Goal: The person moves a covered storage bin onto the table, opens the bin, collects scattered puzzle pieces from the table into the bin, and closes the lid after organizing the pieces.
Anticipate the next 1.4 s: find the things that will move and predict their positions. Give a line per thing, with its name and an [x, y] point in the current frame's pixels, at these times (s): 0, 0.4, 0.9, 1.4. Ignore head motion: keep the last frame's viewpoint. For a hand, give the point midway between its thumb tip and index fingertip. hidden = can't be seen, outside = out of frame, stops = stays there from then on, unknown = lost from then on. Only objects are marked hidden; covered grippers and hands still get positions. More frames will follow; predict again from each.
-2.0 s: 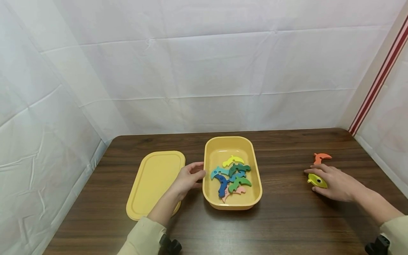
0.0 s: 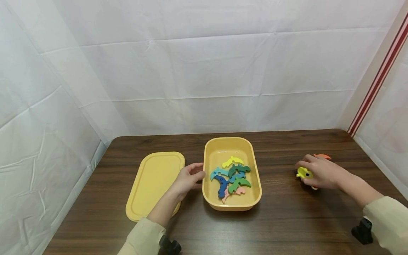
yellow chick-shaped puzzle piece: [306, 174] [298, 168] [288, 161] [280, 154]
right hand: [290, 171] [284, 167] [275, 160] [267, 153]

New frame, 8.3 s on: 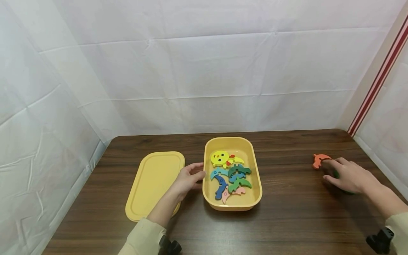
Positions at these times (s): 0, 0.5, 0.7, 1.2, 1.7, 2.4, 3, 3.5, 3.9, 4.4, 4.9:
green curved puzzle piece: [337, 175] [339, 176] [339, 177] [338, 177] [337, 177] [332, 174] [324, 166] [315, 161] [307, 155] [295, 151] [283, 147]
right hand: [313, 168] [320, 173] [321, 174] [321, 174] [322, 175] [315, 172] [309, 164] [301, 160] [294, 156] [282, 152] [271, 148]

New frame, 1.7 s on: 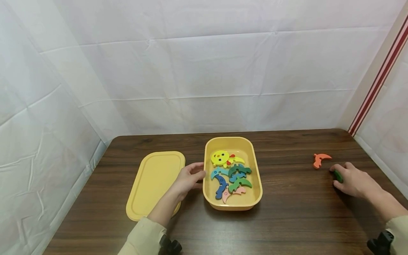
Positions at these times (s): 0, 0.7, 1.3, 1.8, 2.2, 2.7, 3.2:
green curved puzzle piece: [338, 176] [332, 173] [324, 166] [316, 160] [308, 154] [295, 150] [283, 146]
right hand: [323, 174] [316, 171] [309, 163] [301, 160] [295, 155] [282, 151] [271, 148]

